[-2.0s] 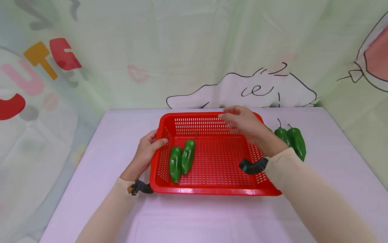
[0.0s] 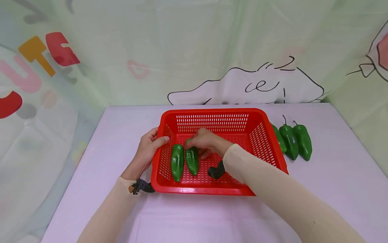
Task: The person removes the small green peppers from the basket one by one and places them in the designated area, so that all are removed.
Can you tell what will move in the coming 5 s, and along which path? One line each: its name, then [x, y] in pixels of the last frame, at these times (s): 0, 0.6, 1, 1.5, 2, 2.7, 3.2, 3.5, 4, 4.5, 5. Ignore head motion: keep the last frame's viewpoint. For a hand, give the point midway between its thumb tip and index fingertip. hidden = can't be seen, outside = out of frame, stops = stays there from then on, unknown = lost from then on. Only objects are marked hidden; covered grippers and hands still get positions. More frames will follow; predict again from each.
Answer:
green pepper: [192, 158] [197, 161] [198, 160] [200, 153] [205, 148] [214, 145] [223, 142] [232, 140] [248, 139] [262, 141] [281, 143]
right hand: [197, 149] [200, 151] [201, 149] [203, 142] [209, 135] [219, 130] [229, 126] [238, 124] [254, 123] [270, 123] [290, 126]

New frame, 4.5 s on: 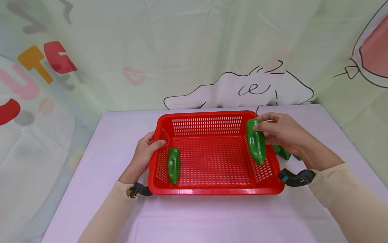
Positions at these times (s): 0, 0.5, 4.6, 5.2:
green pepper: [256, 141] [274, 143] [309, 142] [309, 142]
right hand: [262, 124] [281, 126] [322, 121] [282, 96]

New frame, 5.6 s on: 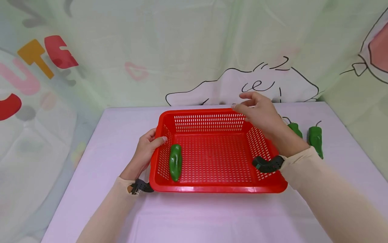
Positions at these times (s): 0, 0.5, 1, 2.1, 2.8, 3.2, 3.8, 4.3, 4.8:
green pepper: [175, 162] [175, 162] [175, 162] [175, 163] [175, 165] [174, 165] [174, 160] [177, 155] [183, 150]
right hand: [245, 100] [218, 114] [201, 124] [184, 144] [180, 155] [179, 154] [179, 148] [182, 143] [188, 138]

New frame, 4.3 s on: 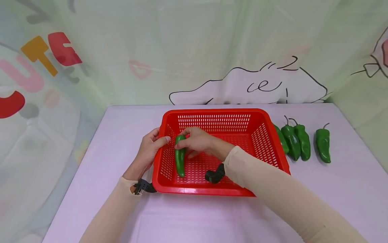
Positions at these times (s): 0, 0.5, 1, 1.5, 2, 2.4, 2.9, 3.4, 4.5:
green pepper: [180, 155] [186, 150] [195, 147] [210, 144] [221, 140] [236, 137] [259, 135] [280, 137] [294, 165]
right hand: [186, 144] [192, 138] [202, 134] [218, 130] [230, 127] [246, 124] [269, 122] [291, 123] [300, 155]

